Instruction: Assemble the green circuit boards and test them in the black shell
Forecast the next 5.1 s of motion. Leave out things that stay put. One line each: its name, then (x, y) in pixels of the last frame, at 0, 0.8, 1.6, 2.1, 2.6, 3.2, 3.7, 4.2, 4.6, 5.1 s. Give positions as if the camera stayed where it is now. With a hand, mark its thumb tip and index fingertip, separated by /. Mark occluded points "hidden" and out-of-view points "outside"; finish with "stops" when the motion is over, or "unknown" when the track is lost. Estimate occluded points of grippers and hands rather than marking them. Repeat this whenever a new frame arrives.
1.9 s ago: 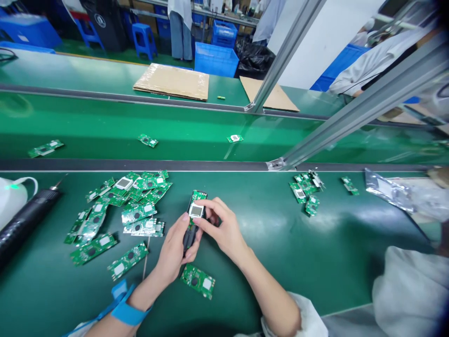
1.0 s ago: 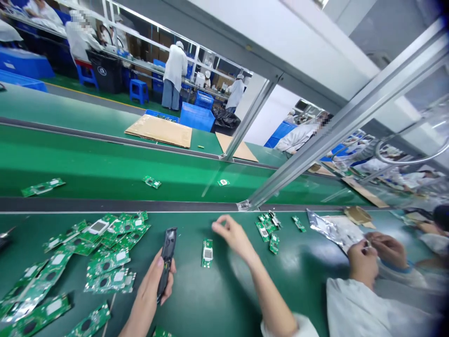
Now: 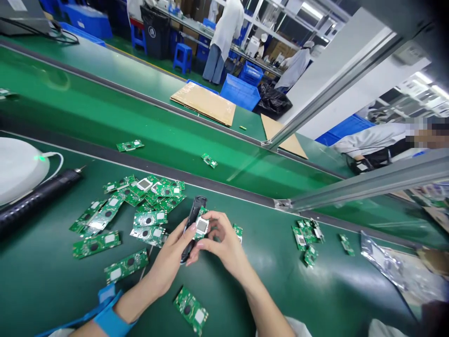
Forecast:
black plastic shell: (192, 227) (192, 245) (193, 246) (194, 247) (199, 232) (200, 235) (188, 219) (180, 215) (188, 237) (188, 241)
green circuit board with display: (202, 226) (207, 219) (208, 220) (210, 221) (251, 235) (241, 235) stops
green circuit board with display: (209, 161) (209, 161) (209, 161) (209, 161) (209, 161) (209, 161) (226, 214) (207, 214) (201, 213) (201, 214)
left hand: (200, 224)/(201, 227) (195, 221)/(206, 246) (199, 223)/(203, 246) (201, 224)/(204, 248) (201, 228)/(206, 241) (201, 228)/(206, 245) (204, 228)/(199, 225) (195, 219)/(190, 222) (191, 216)/(198, 239) (193, 218)/(199, 239)
right hand: (195, 241)/(202, 221) (204, 228)/(206, 216) (204, 231)/(206, 217) (204, 231)/(206, 218) (238, 235)/(245, 235) (262, 188)/(266, 183) (230, 205)/(228, 207) (199, 227)/(202, 214) (197, 224)/(198, 212) (198, 223)/(199, 209)

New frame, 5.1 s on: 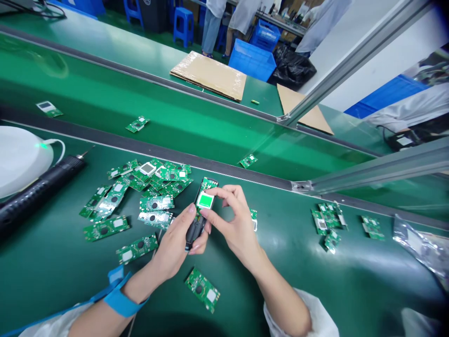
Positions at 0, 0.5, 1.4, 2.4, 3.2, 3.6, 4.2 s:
black plastic shell: (195, 227) (195, 228) (200, 210) (201, 212) (193, 219) (192, 221) (192, 227)
green circuit board with display: (206, 198) (206, 199) (259, 222) (254, 221) stops
green circuit board with display: (248, 161) (248, 161) (248, 161) (217, 210) (203, 197) stops
left hand: (199, 203)/(207, 224) (199, 204)/(207, 227) (201, 203)/(209, 217) (201, 204)/(211, 221) (190, 201)/(208, 220) (197, 199)/(206, 222) (197, 202)/(205, 221)
right hand: (205, 208)/(205, 193) (203, 211)/(204, 194) (252, 220)/(258, 222) (220, 195)/(225, 185) (203, 207)/(203, 192) stops

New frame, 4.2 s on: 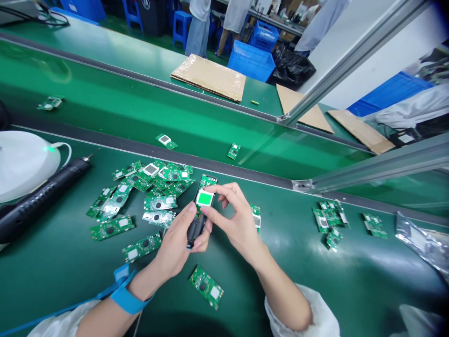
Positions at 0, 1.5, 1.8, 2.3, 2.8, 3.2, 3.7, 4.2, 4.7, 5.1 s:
black plastic shell: (196, 226) (205, 213) (206, 214) (204, 217) (201, 223) (200, 227) (200, 231) (200, 232) (214, 222) (211, 219)
green circuit board with display: (206, 196) (260, 217) (260, 217) (260, 217) (260, 217) (260, 217) (260, 217) (260, 217) hidden hidden
green circuit board with display: (234, 151) (234, 151) (272, 155) (224, 200) (214, 202) (214, 201) (213, 202) (215, 203) (263, 217) (262, 218)
left hand: (199, 201)/(208, 220) (204, 207)/(214, 221) (207, 206)/(216, 223) (202, 206)/(216, 223) (202, 204)/(214, 226) (206, 204)/(213, 228) (205, 207)/(212, 227) (207, 207)/(214, 225) (217, 218)/(223, 223) (212, 214)/(219, 229)
right hand: (205, 207)/(204, 191) (263, 176)/(272, 170) (264, 150)/(267, 147) (218, 212)/(220, 195) (212, 210)/(212, 199) (213, 210)/(213, 197) (211, 213)/(211, 197) (212, 213)/(212, 199) (246, 216)/(255, 214) (271, 187)/(274, 183)

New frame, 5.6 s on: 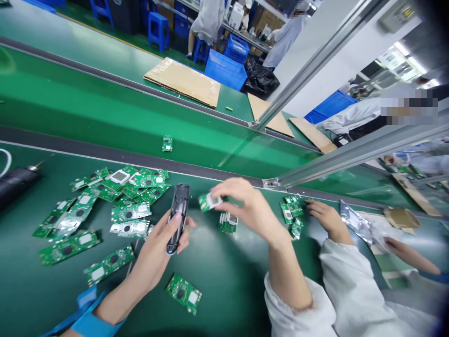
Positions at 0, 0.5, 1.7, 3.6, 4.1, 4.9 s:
black plastic shell: (177, 217) (163, 209) (173, 232) hidden hidden (170, 212)
green circuit board with display: hidden hidden hidden (191, 222) (312, 206) hidden
green circuit board with display: hidden hidden hidden (192, 221) (313, 205) hidden
green circuit board with display: hidden hidden hidden (194, 219) (313, 204) hidden
green circuit board with display: hidden hidden hidden (200, 219) (317, 205) hidden
green circuit board with display: (229, 222) (229, 222) (229, 222) (203, 218) (319, 204) hidden
green circuit board with display: (210, 200) (184, 207) (181, 203) (209, 218) (318, 204) hidden
green circuit board with display: (167, 143) (167, 143) (167, 143) (167, 143) (167, 143) (195, 216)
left hand: (184, 212)/(189, 219) (182, 213)/(174, 214) (175, 208)/(185, 229) unknown
right hand: (218, 201)/(215, 193) (188, 219)/(183, 202) (186, 212)/(183, 198) (178, 235)/(190, 210) (318, 197)/(325, 195) (196, 202)/(195, 203)

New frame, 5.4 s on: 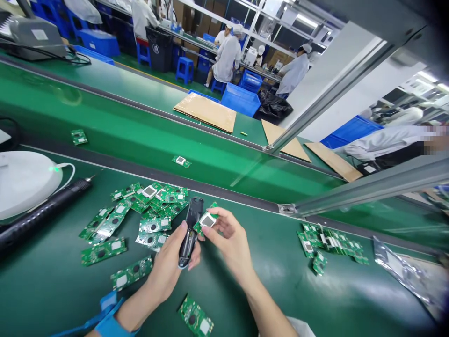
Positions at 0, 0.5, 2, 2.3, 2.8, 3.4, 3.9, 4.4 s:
black plastic shell: (190, 232) (191, 245) (201, 241) (202, 241) (197, 232) (205, 248) (206, 257) (206, 261)
green circuit board with display: (208, 220) (204, 219) (246, 228) stops
green circuit board with display: (182, 161) (182, 161) (182, 161) (232, 173) (228, 238) (224, 235) stops
left hand: (191, 220)/(197, 240) (196, 223)/(203, 248) (202, 229)/(206, 247) (206, 233)/(209, 245) (212, 246)/(199, 242) (206, 233)/(211, 256) (213, 238)/(215, 260) (211, 242)/(214, 263)
right hand: (202, 229)/(208, 214) (202, 228)/(201, 216) (240, 208)/(242, 203) (224, 174)/(225, 169) (224, 249)/(220, 228) (215, 246)/(219, 231) (215, 244)/(217, 232) (214, 248)/(215, 233)

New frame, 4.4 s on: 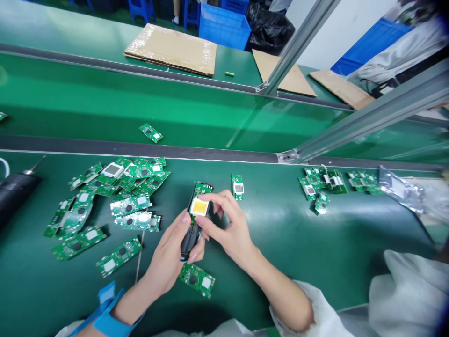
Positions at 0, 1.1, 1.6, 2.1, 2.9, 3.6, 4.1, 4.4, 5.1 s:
black plastic shell: (191, 232) (197, 217) (191, 215) (190, 213) (166, 199) (181, 218) (181, 226) (180, 228) (180, 233)
green circuit board with display: (201, 204) (220, 200) (240, 187) (242, 186) (237, 186) stops
green circuit board with display: (151, 132) (151, 132) (151, 132) (151, 132) (205, 184) (191, 199) (191, 198) (190, 198) (189, 201)
left hand: (193, 212)/(202, 231) (197, 216)/(203, 203) (191, 209)/(200, 204) (190, 208)/(197, 201) (190, 209)/(183, 197) (177, 202)/(192, 223) (184, 204)/(196, 223) (184, 207)/(193, 224) (183, 209)/(193, 224)
right hand: (200, 216)/(198, 200) (214, 209)/(221, 198) (234, 190)/(239, 185) (237, 189)/(240, 186) (211, 172)/(215, 178) (193, 210)/(193, 191) (195, 206)/(191, 192) (193, 208)/(190, 192) (189, 212)/(185, 197)

